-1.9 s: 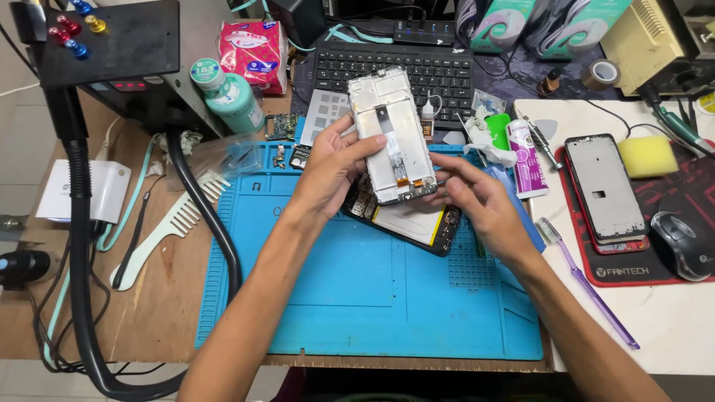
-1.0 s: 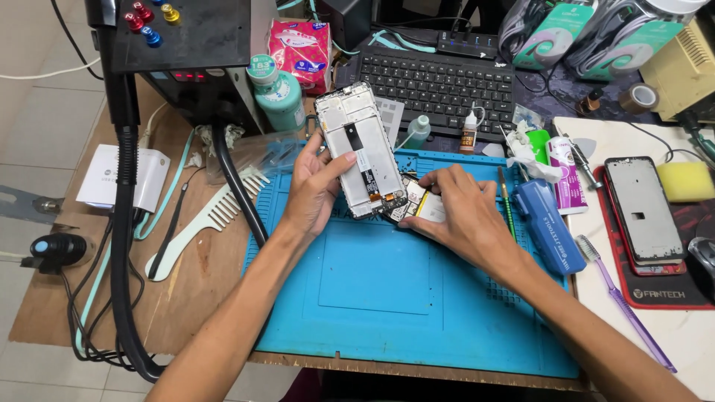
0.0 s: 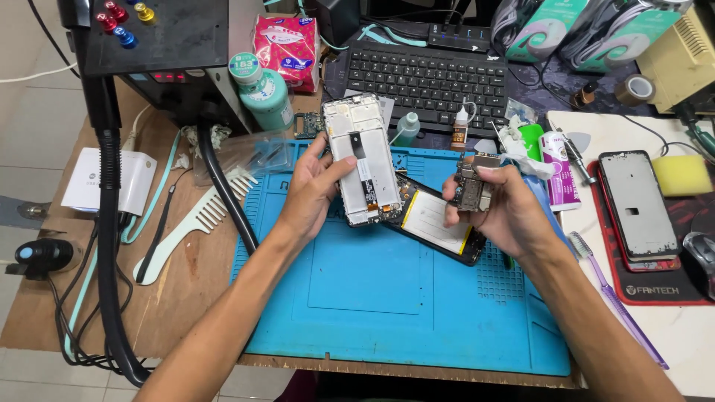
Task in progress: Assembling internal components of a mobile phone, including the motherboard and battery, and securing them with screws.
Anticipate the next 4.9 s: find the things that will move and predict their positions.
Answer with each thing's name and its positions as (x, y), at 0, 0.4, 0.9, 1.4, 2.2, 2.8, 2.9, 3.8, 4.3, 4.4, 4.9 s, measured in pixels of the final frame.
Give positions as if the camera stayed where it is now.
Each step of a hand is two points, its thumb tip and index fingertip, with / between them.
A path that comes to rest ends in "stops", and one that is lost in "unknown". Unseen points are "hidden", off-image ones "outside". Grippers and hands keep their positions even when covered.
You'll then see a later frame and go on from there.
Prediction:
silver phone frame: (363, 160) (419, 170) (444, 184) (450, 201) (455, 204) (450, 205) (448, 202) (459, 197) (457, 217) (454, 219) (446, 214)
phone motherboard: (475, 184) (470, 158) (479, 145) (458, 163) (459, 168) (456, 169) (454, 165) (458, 164) (455, 180) (451, 182) (442, 175)
left hand: (356, 161)/(347, 126) (406, 168)/(403, 135) (432, 179)/(430, 151) (443, 188)/(449, 173) (447, 188)/(452, 180) (427, 170)/(429, 196) (426, 166)/(427, 193) (433, 168)/(433, 195) (444, 186)/(449, 185) (449, 188)/(451, 183) (442, 180)/(444, 176)
right hand: (481, 169)/(452, 174) (480, 173)/(470, 153) (499, 152)/(501, 133) (480, 164)/(486, 144) (479, 163)/(481, 148) (485, 158)/(484, 148) (499, 151)/(489, 143) (472, 169)/(472, 155) (463, 182)/(463, 184) (459, 183)/(459, 188) (452, 188)/(462, 145)

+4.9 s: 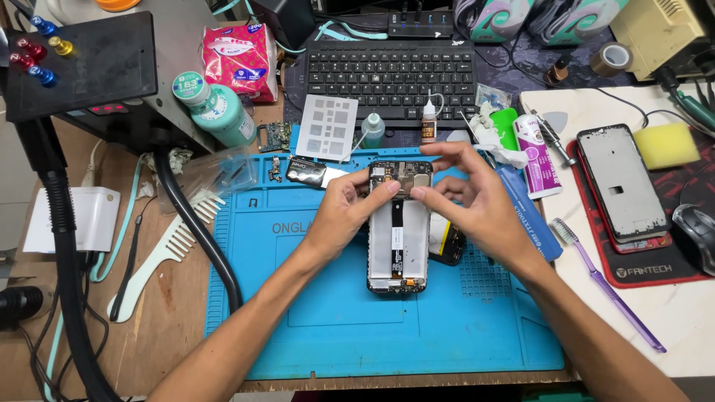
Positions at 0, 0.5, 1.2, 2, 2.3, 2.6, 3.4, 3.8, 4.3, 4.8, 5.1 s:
silver phone frame: (399, 228) (401, 224) (409, 228) (387, 213) (312, 210) (300, 214) (291, 215) stops
phone motherboard: (401, 180) (404, 179) (422, 184) (428, 162) (400, 181) (385, 193) (398, 178) (406, 176) (325, 145) (330, 151) (368, 169)
left hand: (404, 184)/(408, 177) (415, 199)/(415, 176) (416, 219)/(425, 186) (395, 203)/(392, 162) (315, 202)/(295, 162) (292, 204)/(251, 164) (359, 181)/(358, 185) (399, 179)/(409, 170) (331, 146)/(335, 148) (336, 148)/(340, 148) (391, 168)/(377, 159)
right hand: (416, 190)/(423, 144) (419, 198)/(430, 158) (432, 206)/(450, 164) (437, 175)/(447, 151) (414, 193)/(422, 165) (400, 205)/(407, 174) (412, 190)/(423, 161) (417, 186)/(428, 153) (374, 195)/(371, 186) (381, 184)/(384, 184) (422, 169)/(422, 155)

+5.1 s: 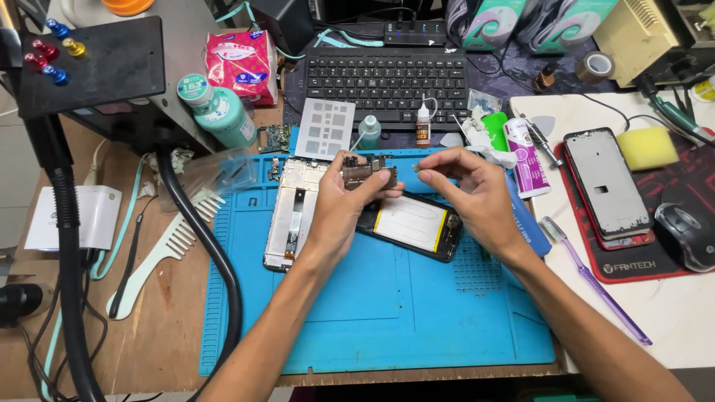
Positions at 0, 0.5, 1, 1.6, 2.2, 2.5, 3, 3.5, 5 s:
phone motherboard: (368, 174) (399, 165) (408, 179) (411, 183) (410, 184) (406, 186) (353, 149) (336, 139) (337, 141)
tiny dark phone component: (417, 168) (435, 162) (433, 170) (430, 177) (430, 177) hidden hidden hidden hidden
left hand: (390, 173)/(376, 165) (416, 165)/(418, 154) (423, 181)/(426, 170) (429, 185)/(431, 172) (430, 180)/(429, 175) (426, 181)/(424, 180) (366, 139)/(364, 143) (334, 138)/(333, 131) (332, 139)/(334, 129)
right hand: (420, 175)/(420, 161) (441, 163)/(442, 151) (438, 172)/(450, 149) (438, 178)/(449, 151) (437, 179)/(446, 154) (432, 185)/(438, 160) (413, 196)/(408, 185) (370, 194)/(371, 191) (371, 198)/(368, 190)

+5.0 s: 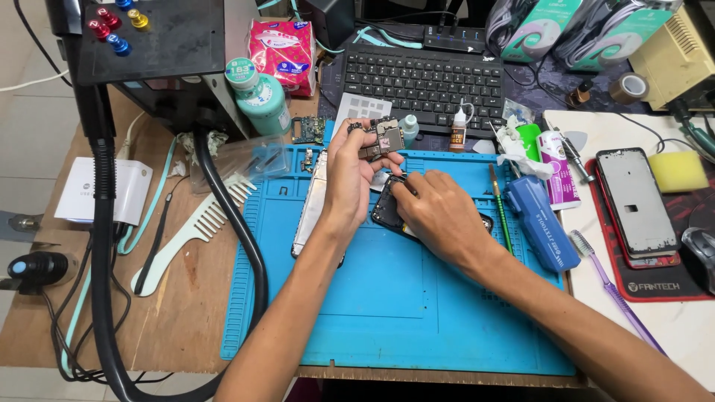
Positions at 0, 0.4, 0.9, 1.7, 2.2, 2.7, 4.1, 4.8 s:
phone motherboard: (378, 138) (382, 140) (389, 144) (451, 173) (466, 194) (469, 200) (455, 197) (382, 142)
small module with orange flex cable: hidden hidden hidden (492, 171) (474, 183) (465, 186) (457, 182) hidden
left hand: (373, 136)/(376, 126) (376, 139)/(378, 127) (356, 117)/(390, 129) (461, 174)/(462, 159) (462, 181)/(470, 176) (461, 183)/(473, 177) (450, 175)/(453, 174) (372, 124)/(376, 122)
right hand: (400, 198)/(398, 190) (410, 197)/(400, 190) (427, 195)/(422, 190) (493, 183)/(497, 171) (482, 189)/(485, 180) (475, 194)/(477, 181) (476, 197)/(480, 181) (410, 195)/(406, 187)

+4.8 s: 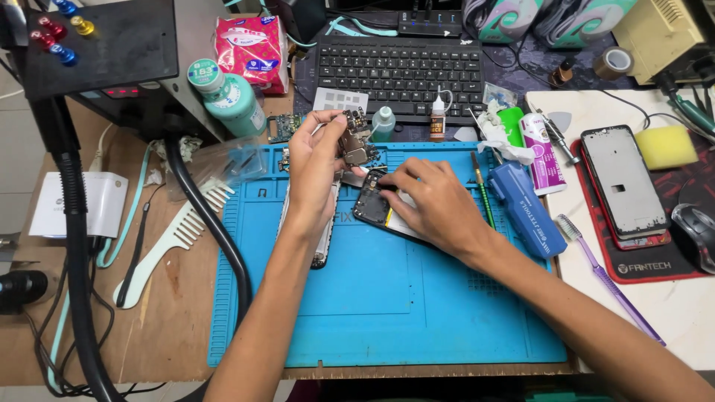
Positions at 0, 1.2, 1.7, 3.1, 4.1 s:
phone motherboard: (354, 138) (350, 139) (350, 137) (350, 138) (337, 132)
left hand: (341, 121)/(347, 118) (337, 121)/(343, 117) (335, 120)/(341, 115) (336, 122)/(342, 116) (323, 115)/(327, 111)
right hand: (388, 192)/(383, 184) (376, 192)/(377, 191) (382, 187)/(381, 184) (386, 191)/(392, 188) (368, 186)/(368, 180)

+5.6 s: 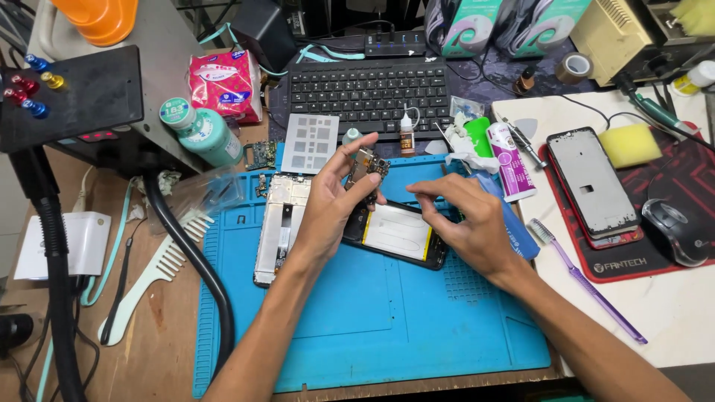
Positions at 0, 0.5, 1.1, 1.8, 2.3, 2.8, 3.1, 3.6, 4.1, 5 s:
phone motherboard: (366, 173) (384, 177) (390, 184) (394, 190) (394, 191) (393, 190) (392, 188) (395, 186) (412, 190) (326, 214)
small module with orange flex cable: (364, 159) (394, 165) (403, 175) (409, 183) (409, 183) (406, 182) (407, 179) (407, 178) hidden hidden
small black camera module: (409, 188) (424, 184) (414, 193) (403, 199) (403, 200) (407, 196) (410, 196) (412, 191) hidden hidden
left hand: (377, 176)/(374, 132) (395, 187)/(389, 154) (394, 190)/(404, 155) (392, 197)/(408, 166) (393, 200)/(406, 168) (400, 195)/(407, 166) (406, 195)/(409, 165) (406, 192)/(406, 164) (402, 182)/(408, 178) (258, 197)/(241, 159)
right hand: (421, 198)/(410, 186) (427, 189)/(428, 169) (422, 201)/(417, 186) (414, 203)/(409, 201) (413, 205)/(406, 199) (415, 201)/(411, 178) (423, 192)/(416, 163) (417, 202)/(419, 169) (421, 192)/(420, 183) (327, 202)/(327, 212)

